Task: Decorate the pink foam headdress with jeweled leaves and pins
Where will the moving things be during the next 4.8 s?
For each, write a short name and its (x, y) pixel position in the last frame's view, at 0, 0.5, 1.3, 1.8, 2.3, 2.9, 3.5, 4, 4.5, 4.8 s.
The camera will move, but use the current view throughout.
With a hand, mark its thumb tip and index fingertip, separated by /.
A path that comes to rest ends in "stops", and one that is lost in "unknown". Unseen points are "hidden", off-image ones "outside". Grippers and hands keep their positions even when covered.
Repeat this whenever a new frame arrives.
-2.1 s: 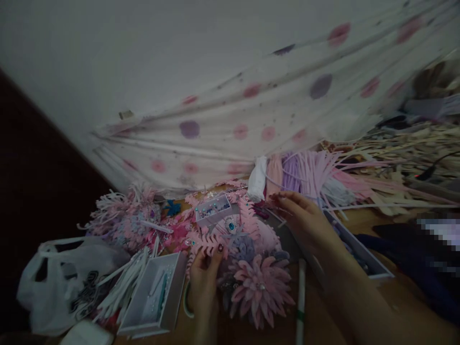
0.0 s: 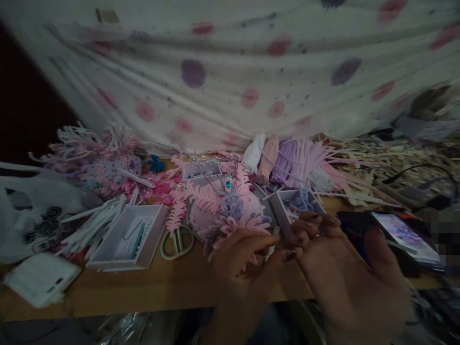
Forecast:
left hand: (279, 249)/(285, 245) (274, 244)/(285, 239) (268, 240)/(278, 237) (267, 240)/(277, 243) (267, 238)/(277, 249) (297, 253)/(295, 241) (299, 249)/(310, 255) (310, 254)/(312, 260) (348, 285)/(346, 271) (342, 291)/(343, 276)
right hand: (373, 224)/(336, 223) (394, 254)/(330, 235) (366, 248)/(316, 218) (351, 273)/(327, 264) (341, 287)/(328, 273) (350, 257)/(346, 254) (337, 257)/(341, 259) (337, 254)/(336, 259) (371, 268)/(369, 277) (371, 264)/(368, 274)

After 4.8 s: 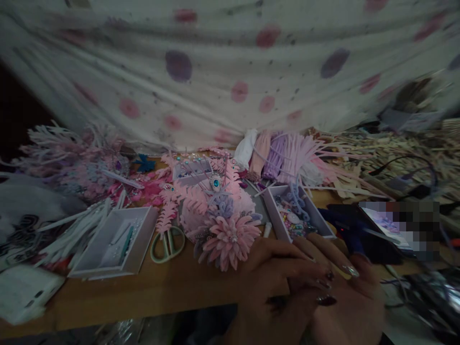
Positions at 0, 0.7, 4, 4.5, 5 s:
left hand: (329, 290)/(329, 274) (324, 291)/(324, 292) (319, 286)/(326, 299) (342, 298)/(340, 305) (326, 305)/(330, 315)

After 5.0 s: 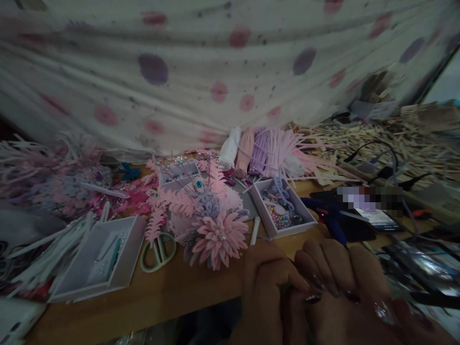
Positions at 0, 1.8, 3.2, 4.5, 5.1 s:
pink foam flower headdress: (207, 213) (207, 213) (211, 211) (217, 210) (215, 212)
jeweled pink foam leaf: (216, 175) (216, 175) (228, 167) (236, 171) (238, 170)
left hand: (300, 286)/(305, 294) (161, 270)/(143, 264) (161, 179)/(140, 167) (227, 167)/(226, 165) (224, 163)/(223, 165)
right hand: (398, 297)/(375, 307) (287, 205)/(269, 203) (220, 178)/(224, 177) unknown

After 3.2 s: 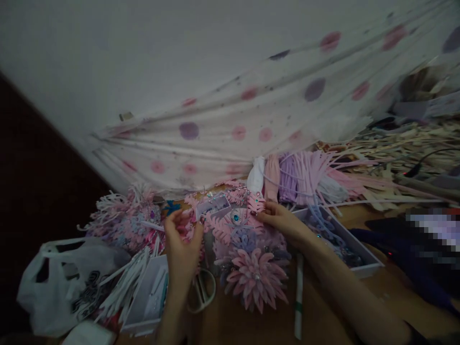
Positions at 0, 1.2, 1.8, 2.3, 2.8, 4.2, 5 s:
jeweled pink foam leaf: (255, 203) (267, 207) (268, 206) (262, 212) (256, 214) (245, 206) hidden
left hand: (200, 219)/(184, 210) (254, 203)/(253, 201) (251, 200)/(250, 201) (252, 202)/(257, 197) (249, 203)/(256, 196) (242, 206)/(258, 194) (246, 205)/(253, 197)

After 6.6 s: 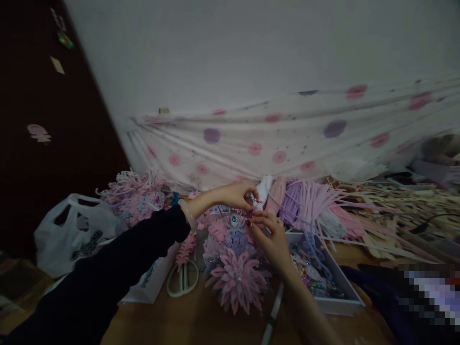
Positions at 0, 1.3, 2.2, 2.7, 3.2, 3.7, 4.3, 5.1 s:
left hand: (248, 210)/(259, 204) (254, 199)/(247, 207) (247, 201)/(255, 199) (244, 202)/(256, 198) (245, 200)/(253, 202) (246, 203)/(258, 204) (253, 206)/(256, 207) (243, 216)/(243, 216)

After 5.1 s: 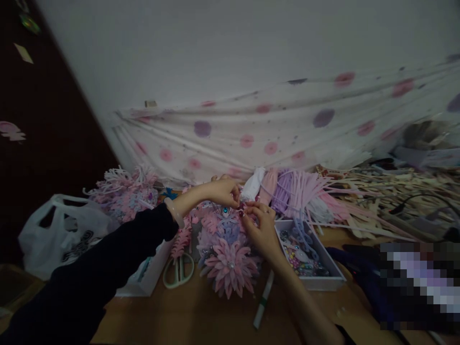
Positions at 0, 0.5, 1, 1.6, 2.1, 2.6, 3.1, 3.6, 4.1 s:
left hand: (236, 207)/(236, 207) (230, 210)/(232, 210) (235, 209)/(237, 207) (214, 185)/(215, 176) (209, 201)/(209, 188) (209, 204)/(206, 192) (202, 211)/(199, 199) (206, 208)/(197, 193) unknown
right hand: (243, 213)/(241, 216) (242, 216)/(240, 219) (242, 216)/(240, 219) (252, 207)/(248, 211) (245, 209)/(248, 211) (242, 212)/(245, 212) (244, 215)/(244, 213) (245, 215)/(243, 214) (237, 200)/(240, 193)

